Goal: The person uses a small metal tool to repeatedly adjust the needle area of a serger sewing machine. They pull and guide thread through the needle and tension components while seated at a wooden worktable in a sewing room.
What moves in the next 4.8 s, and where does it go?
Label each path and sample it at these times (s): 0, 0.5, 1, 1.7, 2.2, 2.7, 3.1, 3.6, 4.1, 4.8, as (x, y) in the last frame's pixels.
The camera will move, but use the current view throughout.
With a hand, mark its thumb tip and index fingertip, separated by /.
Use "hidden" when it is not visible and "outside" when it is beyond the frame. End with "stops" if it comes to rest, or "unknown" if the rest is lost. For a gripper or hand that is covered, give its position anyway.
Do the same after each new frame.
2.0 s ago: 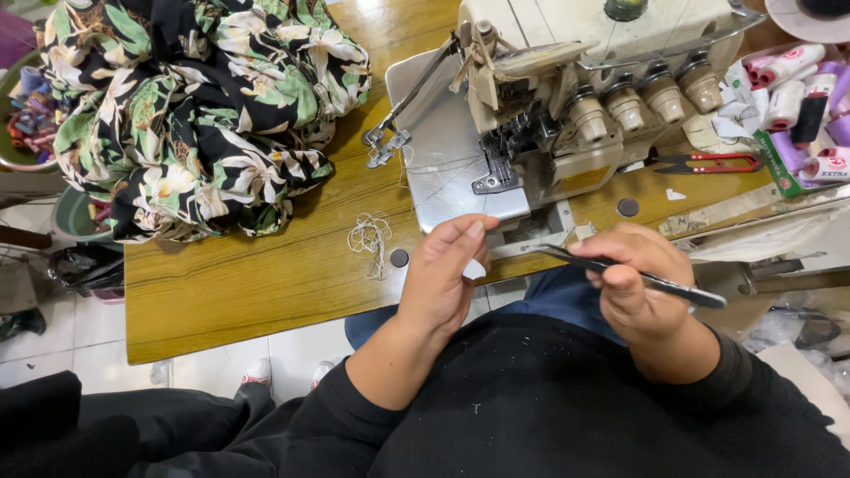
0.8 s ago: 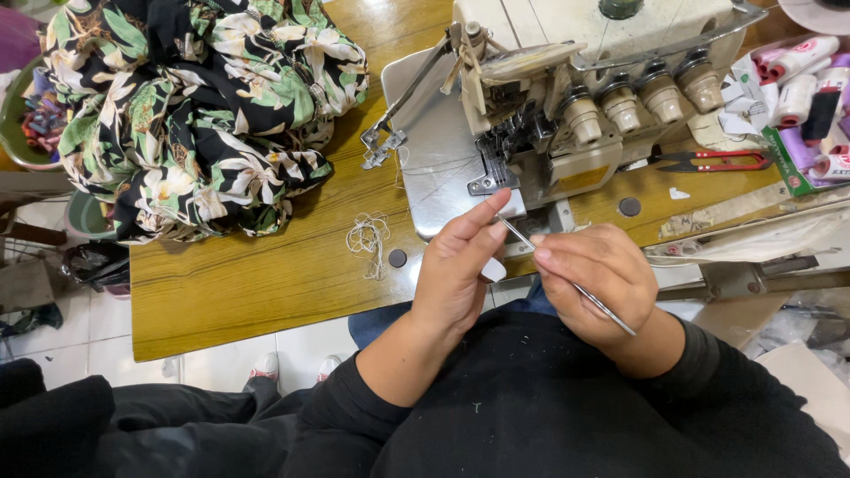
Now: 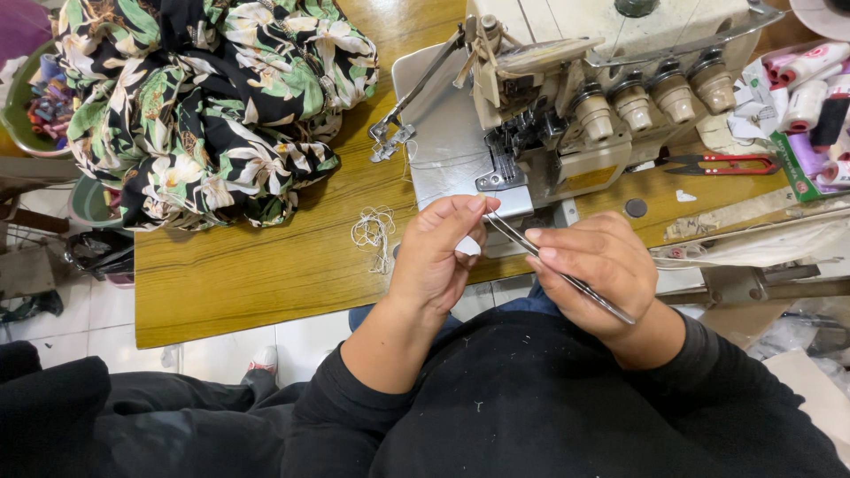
metal tweezers: (559, 270) (578, 251) (558, 214) (555, 209) (551, 208) (548, 206) (548, 206) (548, 204) (547, 204) (545, 236)
small white paper scrap: (467, 246) (447, 201) (477, 142) (503, 142) (503, 142) (503, 142) (503, 142) (504, 141) (505, 142) (497, 152)
thin dark sewing thread: (489, 204) (475, 196) (495, 155) (500, 146) (499, 146) (500, 146) (500, 146) (500, 145) (500, 146) (499, 171)
left hand: (479, 200)/(494, 203) (428, 190)/(447, 175) (466, 144)/(472, 133) (487, 147)/(472, 124) (489, 150)/(473, 132) (490, 152)/(473, 134) (489, 151)/(473, 133) (489, 151)/(472, 133) (489, 151)/(473, 134) (482, 167)/(487, 167)
right hand: (531, 257)/(534, 258) (544, 239)/(549, 242) (531, 196)/(537, 198) (536, 194)/(538, 195) (532, 192)/(533, 192) (532, 190)/(530, 190) (532, 189)/(529, 190) (530, 188)/(530, 187) (528, 187)/(532, 188) (521, 223)/(522, 219)

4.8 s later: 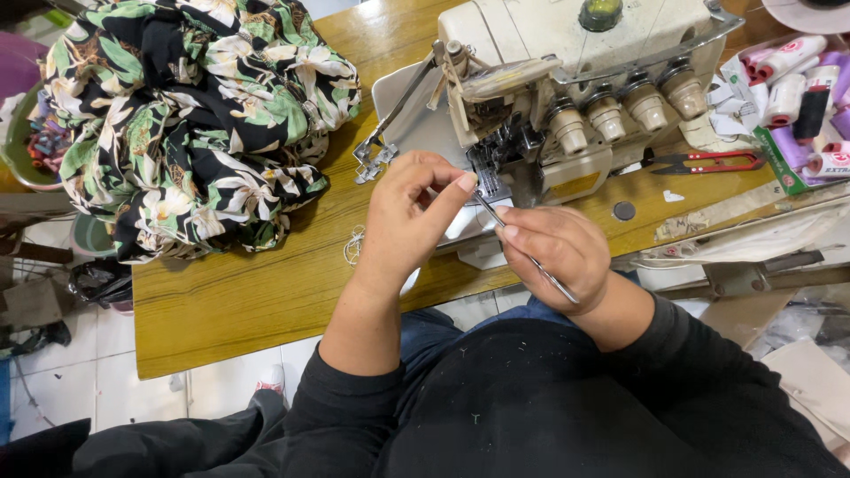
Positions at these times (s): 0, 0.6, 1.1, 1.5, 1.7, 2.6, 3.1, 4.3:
metal tweezers: (526, 250) (534, 232) (555, 231) (560, 224) (567, 218) (595, 242) (651, 316) (611, 285)
small white paper scrap: (476, 167) (467, 178) (462, 172) (445, 167) (445, 175) (441, 221) (507, 238) (474, 243)
thin dark sewing thread: (477, 187) (467, 184) (477, 178) (460, 169) (454, 172) (457, 196) (506, 230) (473, 233)
left hand: (461, 184)/(465, 184) (458, 172)/(467, 190) (453, 168)/(456, 176) (438, 162)/(438, 177) (435, 165)/(427, 174) (441, 217)/(434, 201) (511, 255)/(505, 255) (466, 246)/(468, 250)
right hand: (502, 238)/(502, 234) (502, 223)/(512, 219) (525, 221)/(534, 220) (524, 219)/(540, 216) (534, 210)/(550, 209) (564, 231)/(565, 232) (599, 300)/(614, 298) (576, 279)/(591, 276)

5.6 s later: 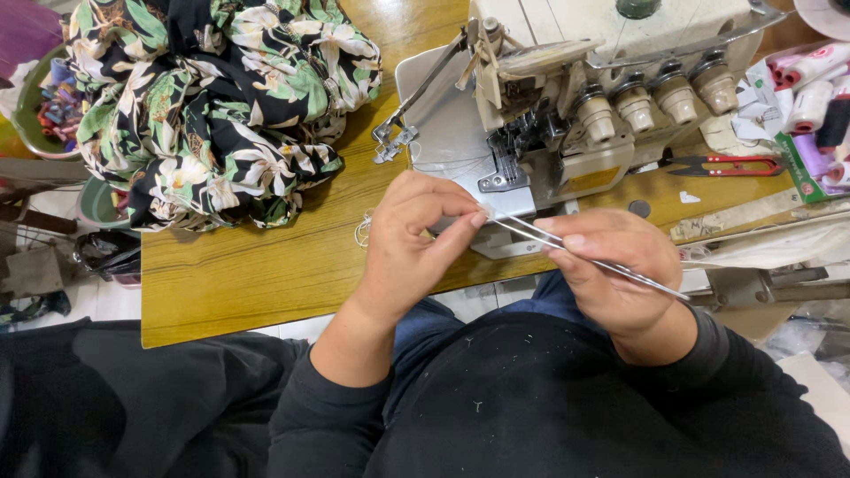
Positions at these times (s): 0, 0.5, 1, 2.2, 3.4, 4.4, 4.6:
metal tweezers: (588, 258) (560, 258) (571, 250) (580, 240) (562, 206) (552, 210) (552, 211)
small white paper scrap: (486, 211) (479, 199) (485, 193) (467, 170) (504, 140) stops
thin dark sewing thread: (486, 212) (479, 203) (470, 199) (483, 181) (501, 147) stops
left hand: (483, 214)/(482, 216) (473, 200)/(475, 209) (454, 190)/(472, 192) (446, 173)/(457, 167) (487, 144)/(473, 127) (485, 146)/(472, 135) (485, 147)/(472, 136)
right hand: (547, 249)/(562, 248) (527, 254)/(539, 252) (539, 243)/(547, 246) (541, 228)/(550, 232) (538, 191)/(541, 190) (534, 194)/(533, 191) (535, 194)/(532, 191)

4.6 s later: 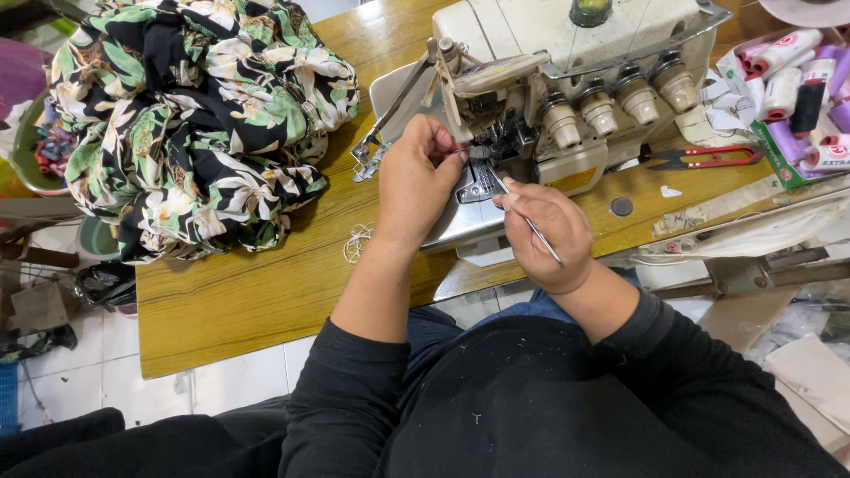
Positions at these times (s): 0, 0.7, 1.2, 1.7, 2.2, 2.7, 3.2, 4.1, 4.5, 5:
metal tweezers: (526, 219) (525, 217) (524, 219) (523, 217) (521, 213) (523, 216) (526, 217) (512, 228) stops

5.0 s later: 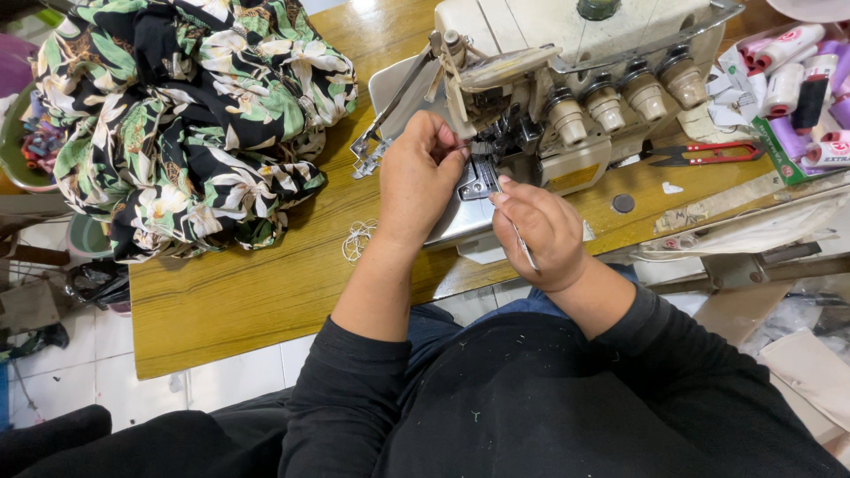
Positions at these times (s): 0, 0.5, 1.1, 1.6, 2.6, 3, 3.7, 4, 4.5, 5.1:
metal tweezers: (513, 224) (512, 222) (513, 222) (510, 228) (570, 273) (543, 263) (522, 246) (520, 245) (566, 236) (538, 223)
small white paper scrap: (481, 147) (481, 148) (480, 148) (458, 140) (435, 145) (461, 184) (471, 185) (471, 185) (434, 150) (478, 153)
thin dark sewing thread: (475, 155) (475, 156) (475, 154) (457, 148) (465, 169) (460, 198) (451, 187) (453, 185) (457, 167) (481, 158)
left hand: (463, 155)/(450, 146) (463, 155)/(449, 146) (464, 155)/(450, 147) (440, 149)/(429, 147) (414, 158)/(421, 159) (439, 191)/(455, 184) (445, 172)/(452, 180) (446, 172)/(456, 180) (421, 159)/(421, 141) (468, 154)/(454, 141)
right hand: (497, 206)/(495, 198) (495, 204)/(493, 195) (500, 207)/(500, 202) (495, 224)/(496, 223) (538, 256)/(548, 259) (514, 250)/(521, 253) (493, 237)/(505, 238) (494, 234)/(499, 239) (531, 224)/(542, 230) (511, 209)/(518, 211)

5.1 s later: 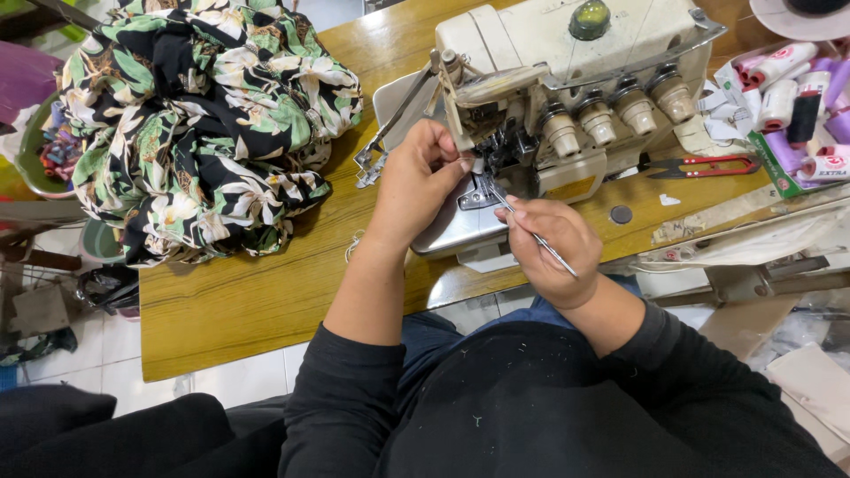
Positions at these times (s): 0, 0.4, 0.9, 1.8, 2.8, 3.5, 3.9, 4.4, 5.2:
metal tweezers: (534, 232) (526, 236) (521, 233) (518, 230) (518, 228) (521, 227) (517, 224) (522, 224) (522, 229)
right hand: (508, 219)/(514, 221) (506, 217)/(506, 217) (504, 217)/(500, 212) (502, 215)/(498, 211) (501, 212)/(499, 209) (501, 210)/(500, 208) (500, 207)/(497, 204) (499, 207)/(502, 206) (500, 213)/(498, 211)

